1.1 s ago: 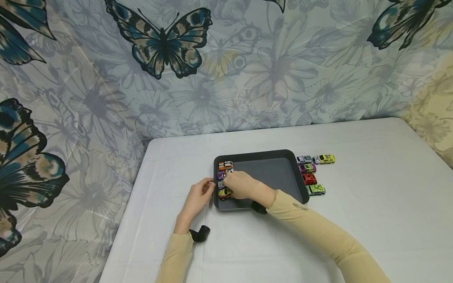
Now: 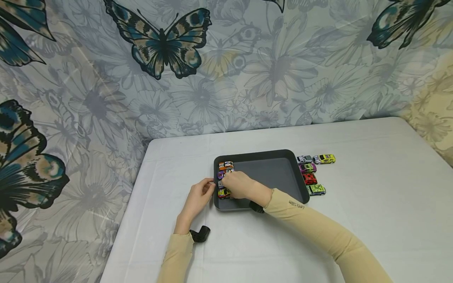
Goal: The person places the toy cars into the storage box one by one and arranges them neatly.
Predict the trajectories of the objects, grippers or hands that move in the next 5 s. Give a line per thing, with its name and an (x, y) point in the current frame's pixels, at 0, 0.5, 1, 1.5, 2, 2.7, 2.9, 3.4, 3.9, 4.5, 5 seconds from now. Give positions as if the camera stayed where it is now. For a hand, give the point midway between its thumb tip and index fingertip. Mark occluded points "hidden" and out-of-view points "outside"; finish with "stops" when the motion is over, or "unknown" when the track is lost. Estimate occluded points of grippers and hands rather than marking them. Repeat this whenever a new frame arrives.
right hand: (235, 193) (236, 192) (253, 175) (281, 161) (307, 158) (327, 159) (330, 159) (333, 159) (335, 159) (336, 158) (335, 154)

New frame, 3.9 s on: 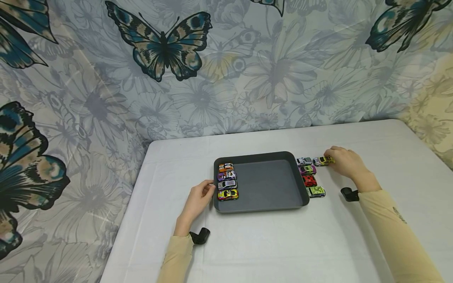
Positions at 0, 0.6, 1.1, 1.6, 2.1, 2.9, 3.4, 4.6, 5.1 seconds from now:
white and yellow toy car: (324, 160) (325, 160) (323, 154) (312, 149) (293, 155) (264, 171) (251, 180) (232, 203) (229, 205)
right hand: (334, 161) (336, 160) (334, 155) (323, 151) (303, 156) (274, 171) (263, 181) (242, 202) (240, 204)

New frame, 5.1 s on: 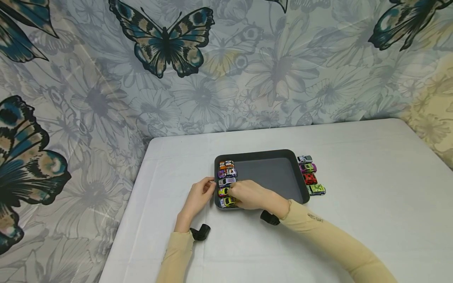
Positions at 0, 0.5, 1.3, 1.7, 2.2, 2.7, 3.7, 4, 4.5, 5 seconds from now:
right hand: (241, 202) (240, 203) (239, 203) (240, 201) (247, 199) (267, 195) (313, 186) (319, 187) (324, 190) (324, 191)

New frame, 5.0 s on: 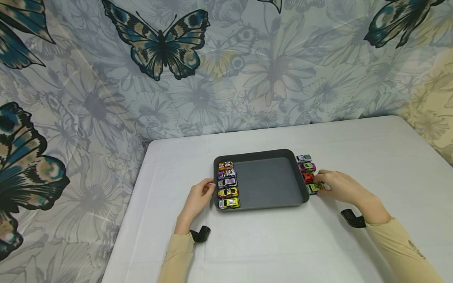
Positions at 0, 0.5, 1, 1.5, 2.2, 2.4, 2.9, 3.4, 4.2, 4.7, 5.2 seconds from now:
lime green toy car: (317, 188) (316, 187) (318, 180) (312, 169) (289, 164) (282, 164) (268, 163) (258, 164) (249, 163) stops
right hand: (323, 190) (326, 189) (329, 183) (322, 173) (299, 168) (292, 167) (278, 166) (268, 166) (259, 165) stops

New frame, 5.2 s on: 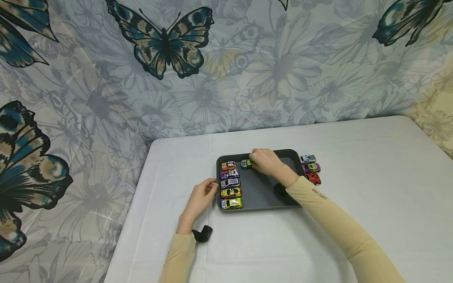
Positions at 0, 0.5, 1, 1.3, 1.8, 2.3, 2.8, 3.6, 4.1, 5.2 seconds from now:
right hand: (259, 165) (259, 164) (259, 164) (260, 164) (270, 162) (289, 162) (307, 165) (321, 177) (321, 179) (325, 176)

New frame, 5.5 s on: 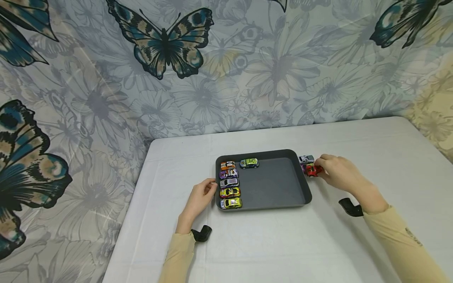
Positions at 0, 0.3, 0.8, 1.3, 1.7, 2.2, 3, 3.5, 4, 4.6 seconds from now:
red toy car: (314, 170) (311, 165) (298, 158) (282, 161) (271, 164) (260, 167) (252, 170) stops
right hand: (325, 172) (323, 165) (307, 160) (291, 162) (280, 165) (268, 168) (259, 172) stops

